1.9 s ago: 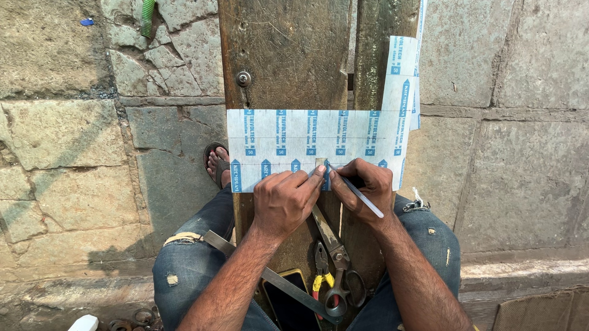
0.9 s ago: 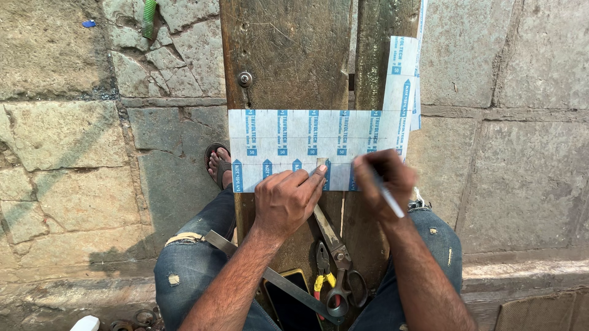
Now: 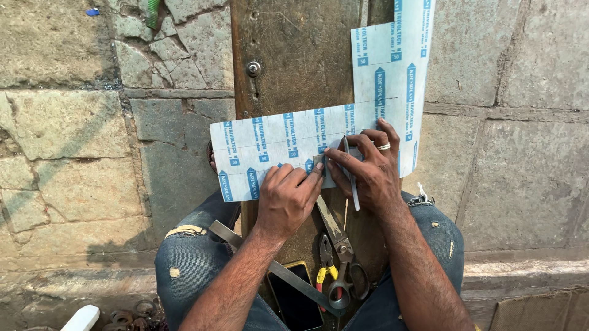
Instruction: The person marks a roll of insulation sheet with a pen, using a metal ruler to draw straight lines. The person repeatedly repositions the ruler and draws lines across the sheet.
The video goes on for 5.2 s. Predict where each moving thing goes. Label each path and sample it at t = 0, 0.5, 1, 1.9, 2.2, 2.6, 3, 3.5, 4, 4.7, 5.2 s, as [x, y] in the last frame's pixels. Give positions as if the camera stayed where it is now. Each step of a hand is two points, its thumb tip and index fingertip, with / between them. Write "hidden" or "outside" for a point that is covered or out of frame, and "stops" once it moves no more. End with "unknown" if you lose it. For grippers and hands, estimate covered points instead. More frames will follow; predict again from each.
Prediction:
white and blue insulation sheet: [329, 133] [333, 130] [332, 131] [334, 132] [335, 132] [334, 132] [335, 132] [333, 132] [333, 131] [331, 121] [331, 120]
pen: [352, 174] [351, 175] [350, 176] [356, 189] [354, 188] [355, 189] [357, 186] [354, 185] [374, 168] [346, 167] [347, 166]
small flat metal ruler piece: [318, 162] [318, 162] [317, 161] [316, 160] [317, 161] [317, 161] [317, 161] [316, 161] [313, 157] [318, 149] [318, 149]
left hand: [319, 180]/[315, 171] [320, 180]/[316, 175] [319, 179]/[316, 170] [319, 179]/[317, 166] [319, 180]/[317, 166] [319, 180]/[316, 166] [319, 180]/[317, 166] [318, 180]/[316, 166] [316, 171]/[311, 168] [317, 167]/[317, 156] [317, 168]/[318, 157]
right hand: [331, 164]/[327, 152] [328, 164]/[325, 153] [327, 164]/[324, 154] [330, 173]/[341, 173] [329, 171]/[340, 174] [331, 173]/[342, 176] [333, 169]/[342, 174] [330, 172]/[339, 173] [350, 145]/[353, 136] [327, 158]/[324, 143] [327, 158]/[324, 142]

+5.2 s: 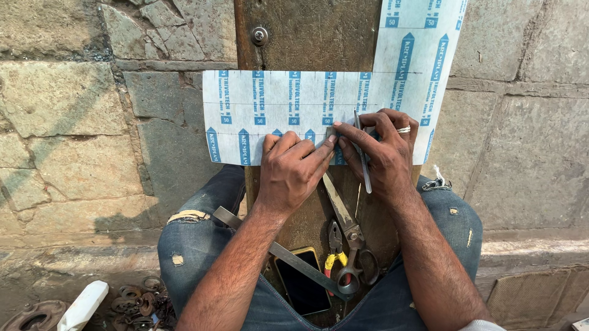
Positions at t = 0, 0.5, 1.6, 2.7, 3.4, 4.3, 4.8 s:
pen: [363, 153] [393, 163] [373, 168] [405, 160] [372, 151] [371, 150] [393, 162]
left hand: [330, 154]/[331, 142] [331, 154]/[332, 138] [331, 152]/[331, 137] [330, 153]/[331, 137] [342, 153]/[340, 141] stops
right hand: [341, 143]/[338, 125] [374, 136]/[366, 124] [344, 147]/[355, 148] [380, 128]/[389, 134] [351, 134]/[356, 116] [349, 134]/[355, 116] [369, 135]/[377, 139]

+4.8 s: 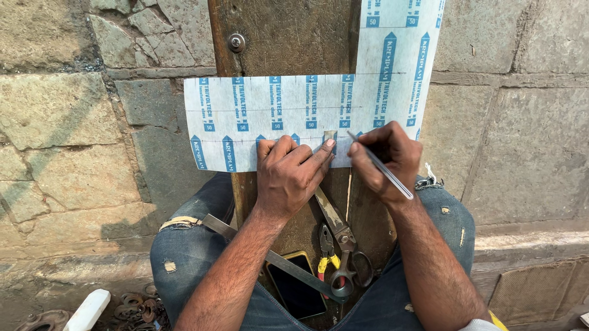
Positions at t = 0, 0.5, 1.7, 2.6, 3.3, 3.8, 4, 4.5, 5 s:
pen: [381, 165] [373, 167] [370, 167] [398, 150] [365, 155] [365, 156] [366, 156] [381, 168] [378, 165]
right hand: [356, 139]/[365, 142] [345, 146]/[357, 149] [342, 148]/[354, 149] [378, 114]/[373, 109] [342, 137]/[343, 125] [342, 137]/[343, 126] [344, 138]/[344, 126] [349, 146]/[361, 147] [348, 145]/[359, 146]

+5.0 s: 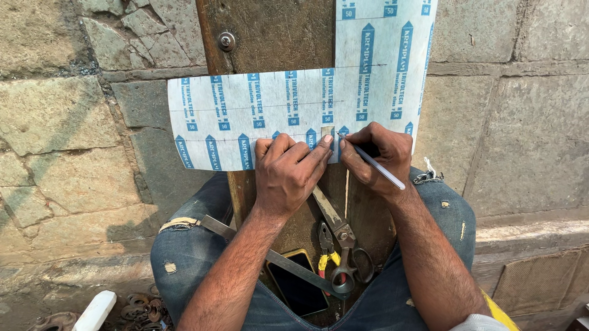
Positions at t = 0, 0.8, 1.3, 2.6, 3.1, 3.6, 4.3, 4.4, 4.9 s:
white and blue insulation sheet: [313, 101] [313, 101] [312, 101] [332, 121] [347, 118] [348, 125] [339, 126] stops
pen: [373, 163] [369, 162] [368, 165] [349, 123] [320, 121] [312, 131] [334, 128] [330, 131] [326, 132]
small flat metal ruler piece: [328, 132] [328, 133] [327, 134] [286, 115] [284, 113] [276, 104] stops
left hand: [329, 154]/[328, 137] [328, 154]/[328, 136] [328, 156]/[328, 137] [290, 136]/[286, 121] [286, 133]/[283, 125] [277, 130]/[274, 109] stops
right hand: [342, 143]/[352, 143] [342, 142]/[351, 142] [342, 147]/[351, 148] [318, 120]/[325, 92] [307, 103]/[298, 91] [289, 120]/[284, 94] [312, 103]/[307, 82] [308, 102]/[303, 88] [305, 108]/[300, 91]

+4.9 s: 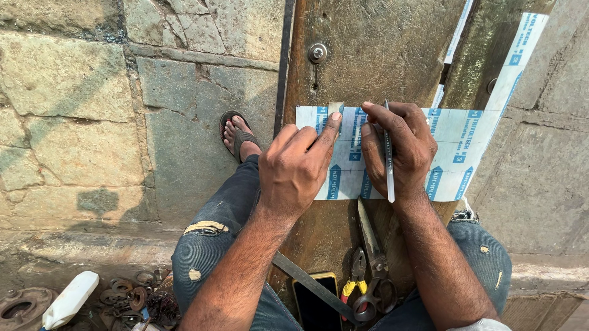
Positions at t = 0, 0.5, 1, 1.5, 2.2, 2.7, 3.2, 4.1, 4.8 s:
white and blue insulation sheet: [403, 147] [401, 146] [402, 147] [398, 147] [392, 143] [394, 142] [391, 144] [386, 146] [382, 146]
pen: [388, 152] [406, 162] [390, 156] [377, 151] [420, 158] [411, 157] [411, 159] [407, 155] [406, 153]
small flat metal ruler piece: [336, 109] [335, 109] [350, 111] [345, 109] [345, 107] [347, 107] [346, 107] [356, 121] [347, 111]
left hand: [328, 140]/[337, 115] [329, 140]/[336, 115] [339, 135]/[348, 116] [338, 136]/[346, 115] [338, 138]/[346, 111] [339, 139]/[348, 111] [340, 142]/[347, 112] [350, 143]/[356, 122] [336, 141]/[349, 115]
right hand: [368, 123]/[370, 105] [388, 128]/[400, 109] [372, 120]/[377, 111] [353, 123]/[363, 107] [403, 122]/[406, 111] [390, 123]/[395, 111] [384, 123]/[390, 120] [391, 120]/[400, 126] [384, 121]/[397, 124]

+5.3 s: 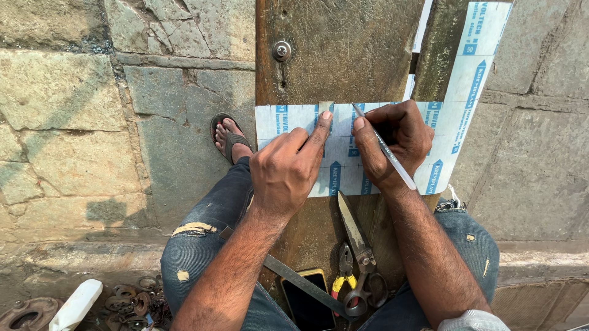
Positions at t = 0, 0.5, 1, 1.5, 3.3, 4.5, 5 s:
white and blue insulation sheet: [362, 142] [367, 140] [366, 139] [365, 138] [366, 138] [374, 140] [367, 140]
pen: [385, 147] [418, 142] [404, 135] [404, 135] [404, 135] [411, 133] [385, 128]
small flat metal ruler piece: [326, 109] [337, 121] [336, 105] [335, 106] [337, 104] [361, 114] [352, 107]
left hand: [319, 143]/[327, 113] [337, 141]/[341, 122] [332, 136]/[336, 110] [330, 135]/[337, 111] [330, 137]/[338, 110] [356, 137]/[356, 122] [341, 133]/[351, 113]
right hand: [363, 119]/[376, 121] [401, 97]/[401, 97] [387, 102]/[391, 100] [387, 102]/[391, 101] [386, 102]/[391, 100] [391, 100]/[393, 94] [364, 105]/[371, 89]

